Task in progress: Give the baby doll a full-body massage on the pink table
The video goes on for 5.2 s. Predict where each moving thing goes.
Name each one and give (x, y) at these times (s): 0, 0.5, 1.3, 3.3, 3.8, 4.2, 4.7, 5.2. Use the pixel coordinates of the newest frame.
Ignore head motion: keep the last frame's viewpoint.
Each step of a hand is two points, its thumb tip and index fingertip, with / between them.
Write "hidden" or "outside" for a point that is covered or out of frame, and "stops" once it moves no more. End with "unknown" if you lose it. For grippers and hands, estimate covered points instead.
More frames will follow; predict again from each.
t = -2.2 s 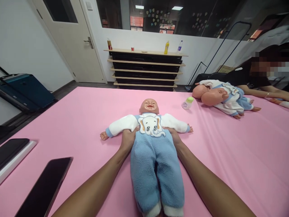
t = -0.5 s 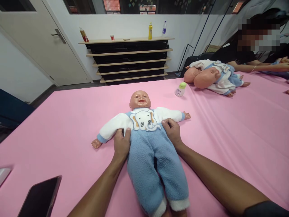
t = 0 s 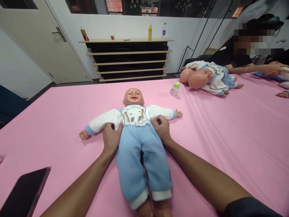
baby doll in blue and white elephant romper: (138, 134) (138, 135) (137, 135) (136, 127) (136, 128) (137, 127) (136, 125) (137, 130)
left hand: (123, 123)/(119, 125) (119, 123)/(118, 128) (128, 131)/(122, 121) (126, 130)/(118, 118) (125, 131)/(118, 119) (124, 131)/(118, 119) (116, 117)/(110, 107) (127, 88)/(130, 90)
right hand: (153, 119)/(155, 124) (152, 119)/(154, 123) (151, 118)/(153, 122) (127, 189)/(131, 184) (125, 196)/(134, 185) (134, 189)/(136, 184) (140, 116)/(143, 116) (139, 85)/(137, 88)

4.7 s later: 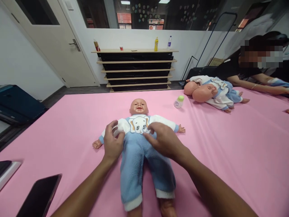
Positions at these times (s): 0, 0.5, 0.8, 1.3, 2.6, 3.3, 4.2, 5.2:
left hand: (123, 131)/(118, 121) (133, 101)/(136, 102) (133, 102)/(136, 99) (137, 104)/(136, 100) stops
right hand: (145, 133)/(149, 133) (144, 99)/(143, 100) (141, 103)/(143, 99) stops

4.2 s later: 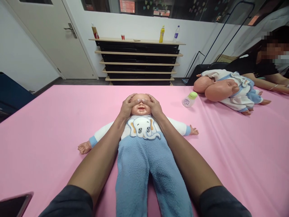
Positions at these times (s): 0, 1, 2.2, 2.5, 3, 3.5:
left hand: (139, 100)/(138, 94) (138, 98)/(138, 93) (136, 97)/(137, 94) (139, 98)/(138, 94) (134, 96)/(136, 94) (138, 100)/(138, 95)

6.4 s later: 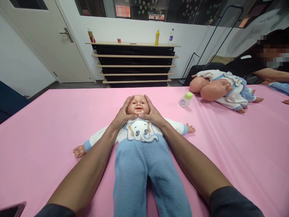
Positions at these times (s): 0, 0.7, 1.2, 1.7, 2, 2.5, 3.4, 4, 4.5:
left hand: (137, 117)/(134, 96) (136, 116)/(133, 96) (137, 117)/(133, 96) (139, 117)/(133, 96) (135, 116)/(133, 96) (137, 115)/(133, 96) (136, 112)/(133, 96) (135, 110)/(132, 95) (133, 108)/(132, 96)
right hand: (141, 116)/(146, 95) (142, 115)/(145, 95) (141, 117)/(146, 95) (140, 116)/(146, 95) (144, 113)/(145, 95) (143, 114)/(145, 95) (144, 110)/(145, 95) (145, 108)/(145, 95) (145, 107)/(145, 95)

